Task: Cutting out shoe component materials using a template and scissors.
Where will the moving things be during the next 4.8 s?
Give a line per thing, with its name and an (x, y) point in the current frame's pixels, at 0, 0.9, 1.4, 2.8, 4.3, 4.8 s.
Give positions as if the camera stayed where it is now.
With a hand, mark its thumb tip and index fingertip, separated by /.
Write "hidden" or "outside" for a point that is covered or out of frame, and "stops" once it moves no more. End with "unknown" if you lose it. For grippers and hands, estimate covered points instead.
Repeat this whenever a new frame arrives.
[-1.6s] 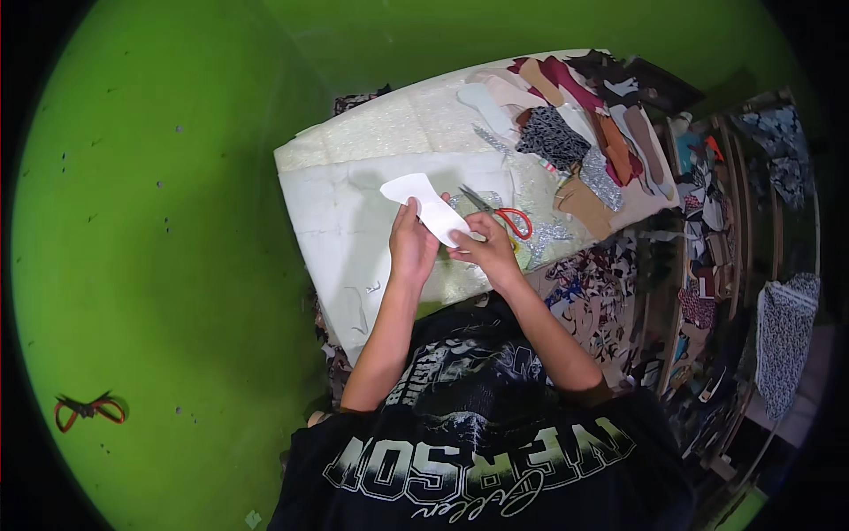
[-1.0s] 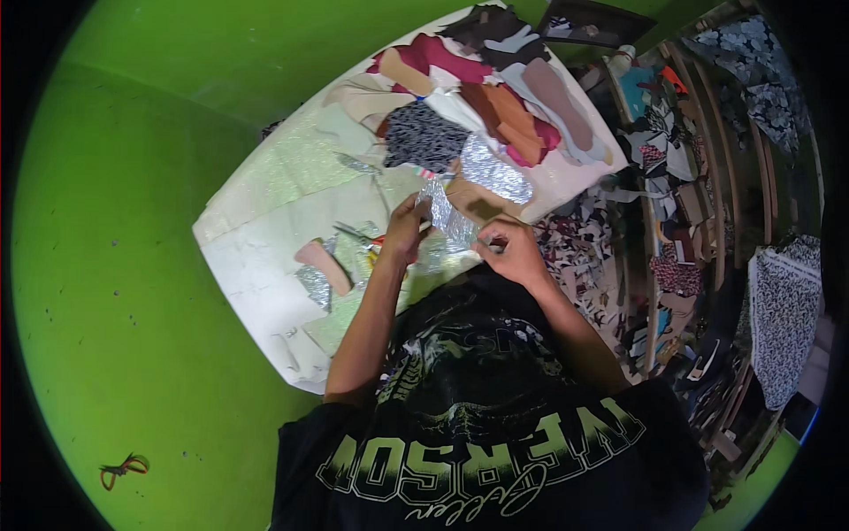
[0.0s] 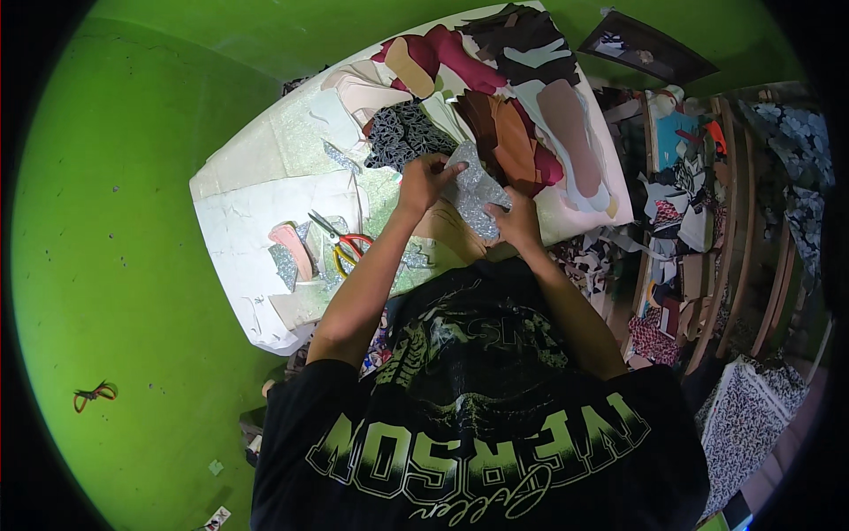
pink shoe template: (292, 250) (292, 250) (305, 249) (316, 250) (314, 250) (321, 253)
left hand: (459, 177)/(450, 166) (301, 246)/(331, 225) (298, 265)/(291, 253) (321, 268)/(316, 233) (322, 268)/(331, 265) (327, 271)/(331, 270)
right hand: (489, 206)/(501, 196) (366, 239)/(357, 210) (323, 264)/(322, 252) (338, 263)/(345, 256) (328, 279)/(339, 270) (375, 257)/(361, 229)

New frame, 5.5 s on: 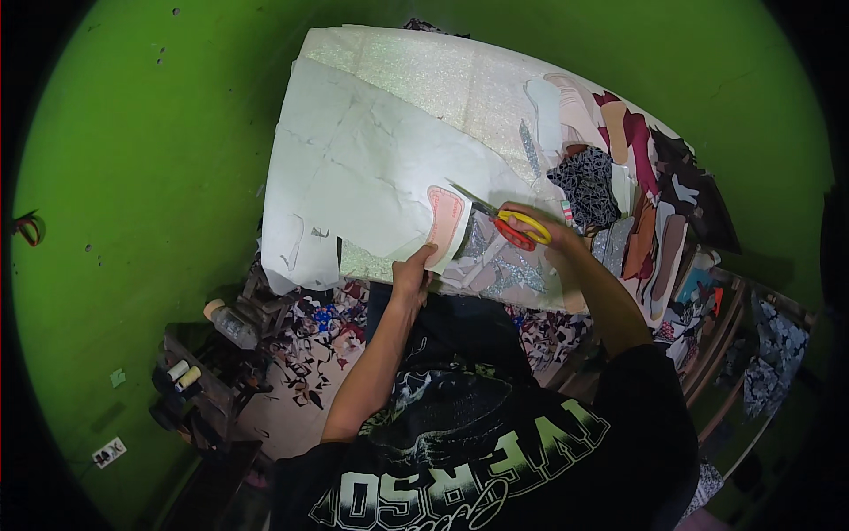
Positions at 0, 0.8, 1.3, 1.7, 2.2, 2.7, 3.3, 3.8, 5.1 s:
red and yellow scissors: (501, 216) (495, 214) (480, 206) (496, 209) (488, 283) (405, 319) (409, 293) (407, 291) (417, 248)
large white-backed material sheet: (358, 166) (350, 164) (351, 164) (350, 168) (358, 173) (349, 171) (342, 171) (336, 174) (331, 182)
left hand: (433, 245)/(431, 248) (429, 248)/(427, 245) (431, 251)/(429, 248) (431, 248)/(429, 249) (396, 247)/(400, 253) (401, 252)/(399, 256) (404, 256)/(403, 259) (398, 251)/(395, 251) (396, 257)/(393, 257)
right hand: (505, 218)/(503, 225) (497, 210)/(492, 220) (490, 196)/(482, 221) (503, 218)/(499, 225) (490, 309)/(486, 297) (389, 324)/(407, 327) (395, 292)/(402, 299) (393, 290)/(409, 296) (403, 246)/(415, 256)

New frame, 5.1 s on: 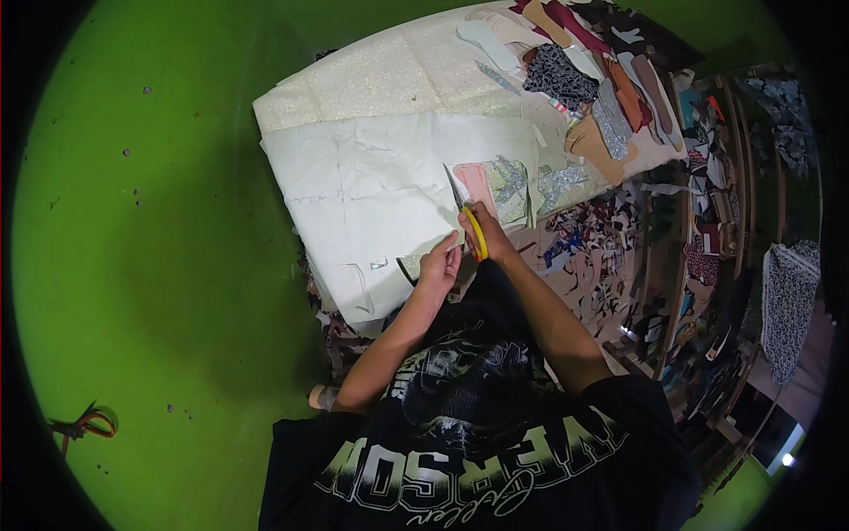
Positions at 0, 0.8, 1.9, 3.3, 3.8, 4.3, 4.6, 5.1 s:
red and yellow scissors: (466, 212) (508, 218) (549, 161) (576, 107) (581, 89) (587, 131) (587, 130) (595, 138)
pink shoe template: (476, 187) (475, 192) (521, 151) (514, 81) (499, 67) (465, 57) (458, 62) (460, 54)
large white-backed material sheet: (369, 192) (388, 161) stops
small white-backed material piece: hidden (467, 198) (507, 161) (504, 89) (489, 75) (463, 66) (457, 70) (456, 63)
left hand: (454, 232)/(450, 235) (470, 224)/(461, 214) (508, 158)/(497, 150) (527, 89)/(510, 71) (537, 91)/(502, 64) (516, 58)/(441, 43) (513, 56)/(434, 52) (513, 62)/(451, 44)
right hand: (455, 217)/(468, 220) (489, 229)/(502, 215) (539, 181)/(538, 148) (557, 130)/(556, 95) (562, 111)/(560, 82) (600, 141)/(571, 134) (603, 134)/(573, 152) (606, 146)/(585, 152)

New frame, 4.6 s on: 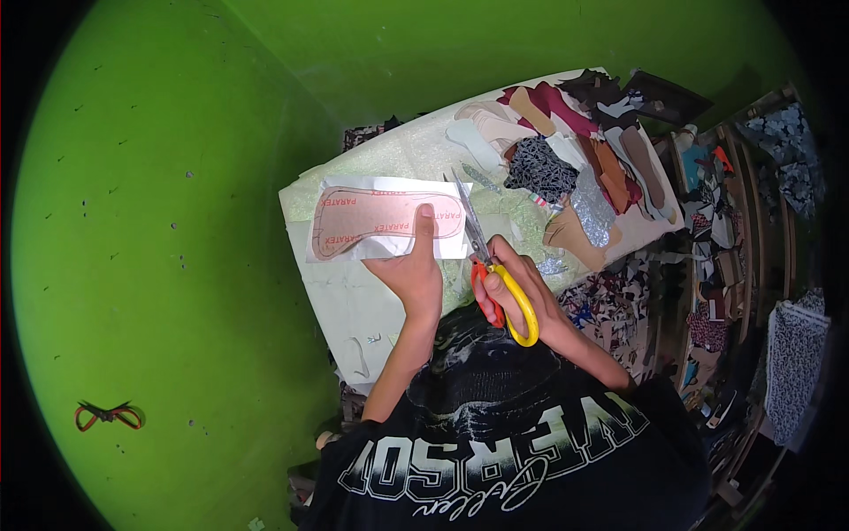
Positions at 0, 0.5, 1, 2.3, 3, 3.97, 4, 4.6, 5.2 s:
red and yellow scissors: (488, 264) (499, 268) (502, 279) (516, 280) (526, 273) (544, 233) (543, 231) (538, 240) (523, 273)
pink shoe template: (386, 218) (386, 213) (387, 215) (448, 235) (472, 241) (484, 274) (484, 274) (474, 278) (464, 288)
small white-backed material piece: (387, 223) (385, 219) (385, 221) (444, 241) (468, 248) (476, 279) (476, 279) (462, 279) (459, 282)
left hand: (427, 208)/(375, 205) (427, 213)/(385, 199) (434, 229)/(404, 207) (484, 264)/(464, 213) (501, 277)/(490, 223) (505, 307)/(488, 240) (504, 308)/(489, 241) (469, 243)/(473, 234) (468, 248)/(472, 237)
right hand: (484, 275)/(488, 277) (493, 282)/(500, 276) (491, 300)/(507, 283) (500, 307)/(520, 282) (503, 283)/(521, 271) (503, 261)/(521, 227) (502, 262)/(521, 228) (494, 272)/(516, 238) (505, 338)/(525, 275)

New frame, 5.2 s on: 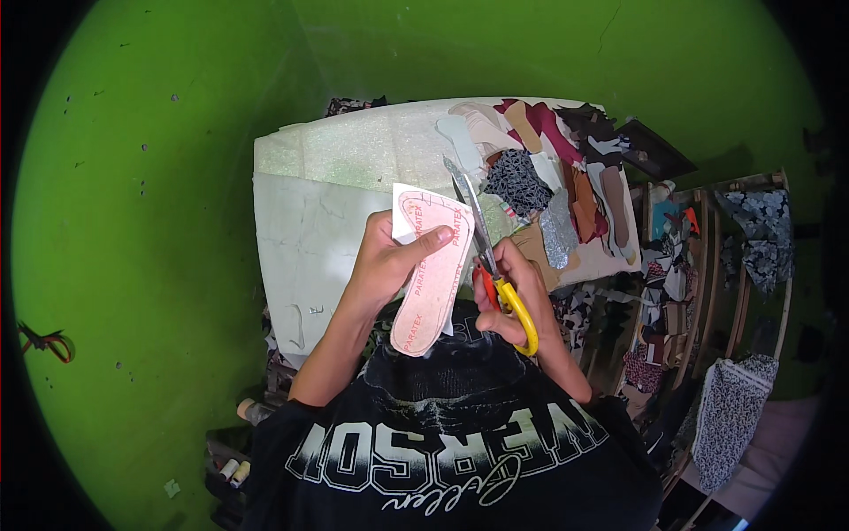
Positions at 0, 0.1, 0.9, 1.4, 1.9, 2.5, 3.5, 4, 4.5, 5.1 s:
red and yellow scissors: (494, 272) (495, 277) (509, 289) (515, 291) (518, 289) (514, 292) (514, 281) (511, 284) (518, 278) (529, 267)
pink shoe template: (432, 273) (427, 273) (415, 288) (415, 292) (410, 292) (407, 299) (393, 298) (390, 296) (384, 295) (380, 292)
small white-backed material piece: (428, 267) (424, 267) (412, 282) (412, 285) (408, 285) (406, 292) (395, 291) (392, 289) (385, 288) (381, 285)
left hand: (447, 234)/(452, 226) (443, 234)/(448, 225) (444, 265)/(446, 253) (447, 276)/(449, 262) (446, 279)/(448, 264) (448, 288)/(449, 271) (440, 296)/(442, 281) (437, 298)/(435, 282) (430, 299)/(429, 281) (423, 304)/(418, 288)
right hand: (466, 331)/(492, 274) (468, 331)/(496, 278) (482, 354)/(511, 276) (492, 365)/(514, 273) (497, 364)/(516, 270) (497, 372)/(506, 274) (498, 349)/(516, 277) (500, 348)/(515, 276) (516, 344)/(527, 271) (528, 326)/(529, 264)

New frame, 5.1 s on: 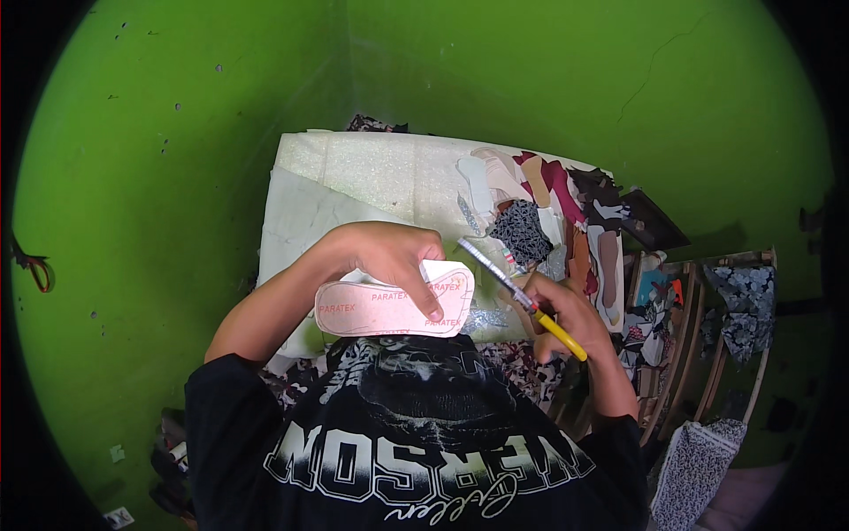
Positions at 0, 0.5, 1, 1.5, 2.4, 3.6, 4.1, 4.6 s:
red and yellow scissors: (531, 307) (494, 277) (553, 246) (486, 301) (483, 312) (484, 319) (477, 311) (478, 307)
pink shoe template: (394, 305) (451, 260) (473, 271) (410, 222) (406, 220) (443, 235) (447, 248) (446, 241)
small white-backed material piece: (397, 299) (440, 259) (474, 282) (426, 217) (422, 214) (461, 234) (463, 249) (459, 243)
left hand: (434, 323)/(429, 309) (467, 233)/(468, 228) (443, 281)/(446, 252) (433, 254)/(407, 204) (426, 242)/(392, 196) (447, 260)/(432, 198) (456, 282)/(449, 225) (454, 271)/(440, 219)
right hand: (522, 360)/(531, 304) (448, 298)/(474, 265) (512, 258)/(534, 233) (450, 339)/(483, 297) (465, 328)/(487, 316) (458, 359)/(488, 318) (445, 344)/(484, 305) (467, 343)/(473, 316)

